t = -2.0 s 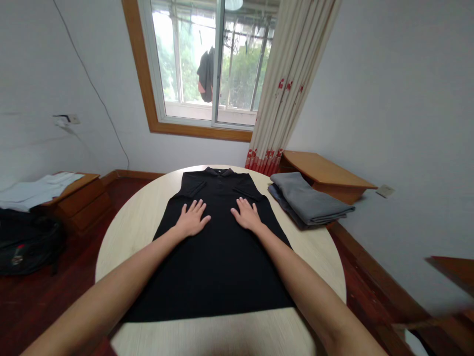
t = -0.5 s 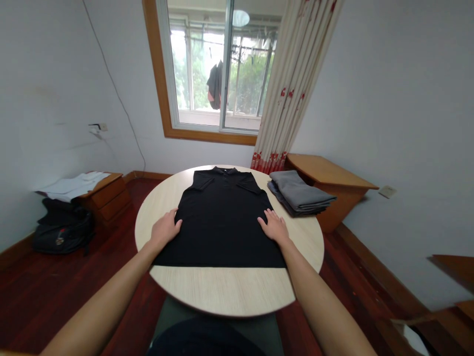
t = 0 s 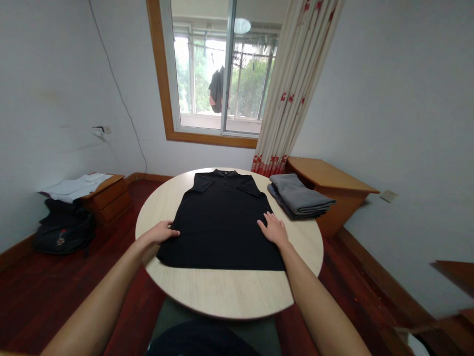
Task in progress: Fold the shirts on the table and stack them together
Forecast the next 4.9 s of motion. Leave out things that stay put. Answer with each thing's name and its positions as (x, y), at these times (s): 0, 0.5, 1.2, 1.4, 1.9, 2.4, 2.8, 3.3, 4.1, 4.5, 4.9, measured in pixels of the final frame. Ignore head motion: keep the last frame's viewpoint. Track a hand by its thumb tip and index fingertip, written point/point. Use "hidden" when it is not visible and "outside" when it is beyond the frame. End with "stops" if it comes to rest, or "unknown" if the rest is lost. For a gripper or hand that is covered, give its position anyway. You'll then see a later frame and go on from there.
black polo shirt: (222, 212) (232, 212) (235, 212) (233, 215) (235, 214) (236, 214) (235, 210) (235, 210) (235, 210) (236, 211) (236, 214)
left hand: (184, 234)/(183, 228) (219, 233)/(220, 223) (206, 182)/(201, 191) (205, 182)/(198, 186) (216, 178)/(215, 179) (217, 180)/(218, 173) (218, 177)/(219, 173) (214, 175)/(215, 171) (213, 174)/(211, 170) (213, 183)/(213, 178) (212, 192)/(214, 185)
right hand: (259, 221)/(264, 214) (260, 221)/(265, 215) (215, 224)/(212, 218) (214, 228)/(211, 223) (220, 233)/(212, 230) (225, 241)/(214, 239) (224, 243)/(214, 243) (227, 239)/(216, 239) (227, 239)/(216, 238) (225, 242)/(216, 242) (225, 235)/(221, 238)

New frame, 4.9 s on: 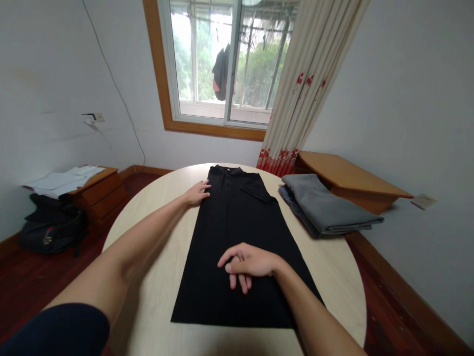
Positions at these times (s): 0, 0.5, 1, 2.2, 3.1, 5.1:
left hand: (210, 194)/(213, 185) (222, 254)/(230, 231) (239, 302)/(248, 310) (231, 231)/(231, 218) (257, 284)/(261, 277) unknown
right hand: (222, 269)/(217, 268) (239, 227)/(239, 228) (248, 224)/(247, 224) (278, 252)/(278, 242) (263, 192)/(265, 194) (240, 171)/(244, 168)

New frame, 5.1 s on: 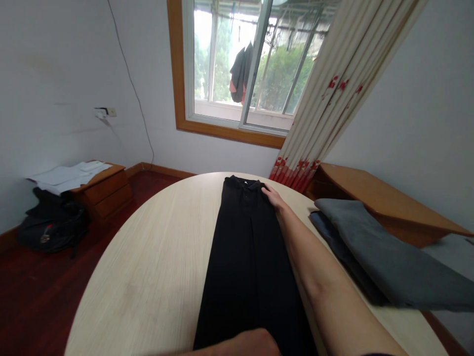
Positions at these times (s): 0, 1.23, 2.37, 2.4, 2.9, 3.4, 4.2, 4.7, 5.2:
black polo shirt: (250, 251) (251, 241) (259, 292) (258, 289) (259, 288) (259, 247) (254, 308) (246, 290) (246, 292)
right hand: (260, 187)/(263, 183) (264, 181)/(267, 178) (310, 340)/(290, 302) (308, 325)/(290, 292) (304, 337)/(291, 316) unknown

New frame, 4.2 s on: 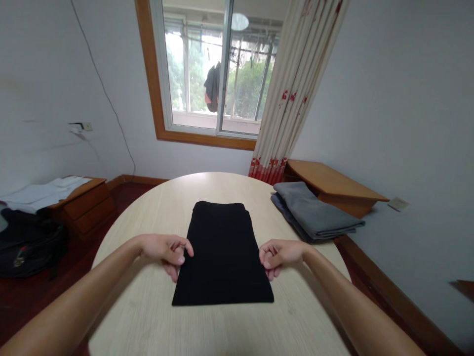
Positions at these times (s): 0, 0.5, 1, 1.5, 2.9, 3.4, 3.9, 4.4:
black polo shirt: (222, 250) (221, 252) (221, 253) (222, 249) (220, 219) (221, 224) (218, 228) (227, 246)
left hand: (188, 260)/(190, 254) (203, 210)/(201, 204) (211, 214)/(211, 205) (200, 218)/(201, 208) (202, 223)/(196, 210) (225, 223)/(225, 213) (208, 219)/(201, 209) (194, 216)/(198, 216)
right hand: (262, 265)/(263, 260) (242, 218)/(241, 210) (234, 219)/(233, 207) (243, 218)/(244, 208) (243, 224)/(246, 213) (221, 221)/(219, 210) (225, 220)/(230, 211) (232, 243)/(245, 234)

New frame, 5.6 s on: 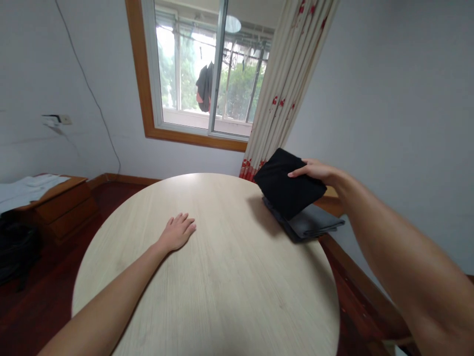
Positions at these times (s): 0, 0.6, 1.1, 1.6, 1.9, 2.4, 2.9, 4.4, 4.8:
black polo shirt: (270, 216) (302, 203) (300, 203) (300, 203) (300, 203) (300, 203) hidden hidden hidden
left hand: (194, 225)/(194, 221) (197, 228)/(194, 221) (215, 232)/(211, 220) (215, 233)/(211, 221) (215, 238)/(211, 225) outside outside unknown

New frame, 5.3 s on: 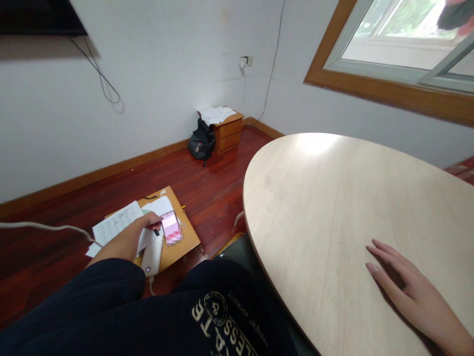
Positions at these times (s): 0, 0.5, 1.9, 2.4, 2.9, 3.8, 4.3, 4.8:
left hand: (169, 220)/(161, 224) (170, 219)/(161, 223) (169, 211)/(162, 219) (168, 213)/(162, 220) (169, 213)/(163, 221) (171, 214)/(162, 221) (170, 217)/(162, 221) (171, 212)/(162, 220)

